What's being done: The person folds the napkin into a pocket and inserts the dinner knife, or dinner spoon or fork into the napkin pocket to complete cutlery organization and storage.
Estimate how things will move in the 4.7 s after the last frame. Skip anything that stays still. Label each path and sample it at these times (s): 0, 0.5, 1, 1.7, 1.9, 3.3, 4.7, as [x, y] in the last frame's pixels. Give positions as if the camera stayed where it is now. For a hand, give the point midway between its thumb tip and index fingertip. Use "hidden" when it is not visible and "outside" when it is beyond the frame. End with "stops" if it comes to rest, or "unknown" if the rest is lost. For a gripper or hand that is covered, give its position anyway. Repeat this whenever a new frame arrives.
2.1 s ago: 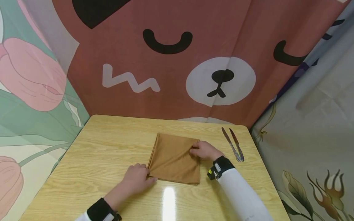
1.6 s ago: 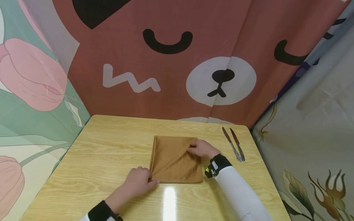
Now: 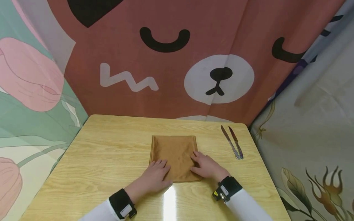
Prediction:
left hand: [173, 174] [184, 171] [193, 174] [194, 174] [193, 175] [202, 173] [203, 165]
right hand: [192, 162] [196, 177] [200, 186] [203, 190] [203, 190] [200, 190] [198, 192]

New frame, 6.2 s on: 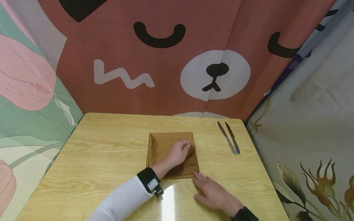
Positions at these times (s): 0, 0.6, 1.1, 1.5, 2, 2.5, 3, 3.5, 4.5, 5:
left hand: [192, 146] [189, 142] [184, 139] [180, 136] [175, 133] [168, 131] [163, 131] [159, 132] [156, 133] [154, 135]

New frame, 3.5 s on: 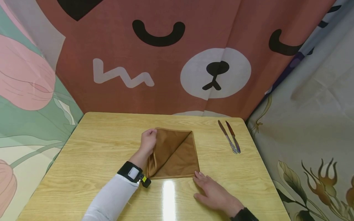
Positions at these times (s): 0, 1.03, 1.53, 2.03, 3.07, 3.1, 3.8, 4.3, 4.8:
left hand: [158, 131] [156, 132] [154, 134] [152, 135] [152, 137] [152, 138] [154, 134] [173, 149] [167, 155]

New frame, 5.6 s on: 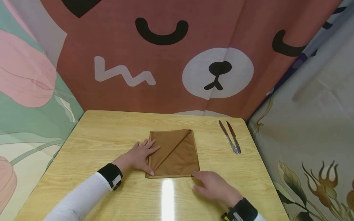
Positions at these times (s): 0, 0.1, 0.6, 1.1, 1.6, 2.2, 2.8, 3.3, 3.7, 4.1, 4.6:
right hand: [194, 180] [192, 177] [178, 154] [183, 142] [183, 138] unknown

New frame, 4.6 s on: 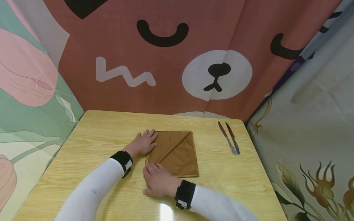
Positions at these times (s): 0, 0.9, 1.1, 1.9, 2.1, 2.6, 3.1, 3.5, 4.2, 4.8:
left hand: [158, 139] [157, 134] [156, 136] [155, 137] [154, 136] [154, 134] [153, 131] [153, 130] [155, 131] [154, 128]
right hand: [144, 181] [145, 177] [145, 178] [144, 175] [145, 175] [146, 170] [148, 170] [153, 175] [154, 174] [155, 172]

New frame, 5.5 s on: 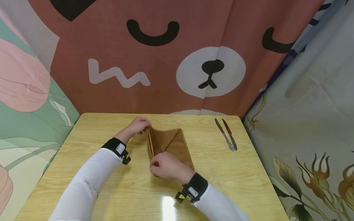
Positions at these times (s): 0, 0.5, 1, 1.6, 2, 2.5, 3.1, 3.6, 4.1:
brown cloth napkin: [169, 149] [169, 146] [164, 145] [156, 145] [152, 145] [147, 144] [139, 143] [131, 142] [120, 141]
left hand: [152, 125] [154, 122] [149, 121] [143, 120] [140, 118] [135, 115] [128, 113] [120, 111] [113, 107]
right hand: [152, 170] [153, 166] [149, 163] [143, 162] [137, 163] [132, 162] [125, 161] [117, 161] [109, 160]

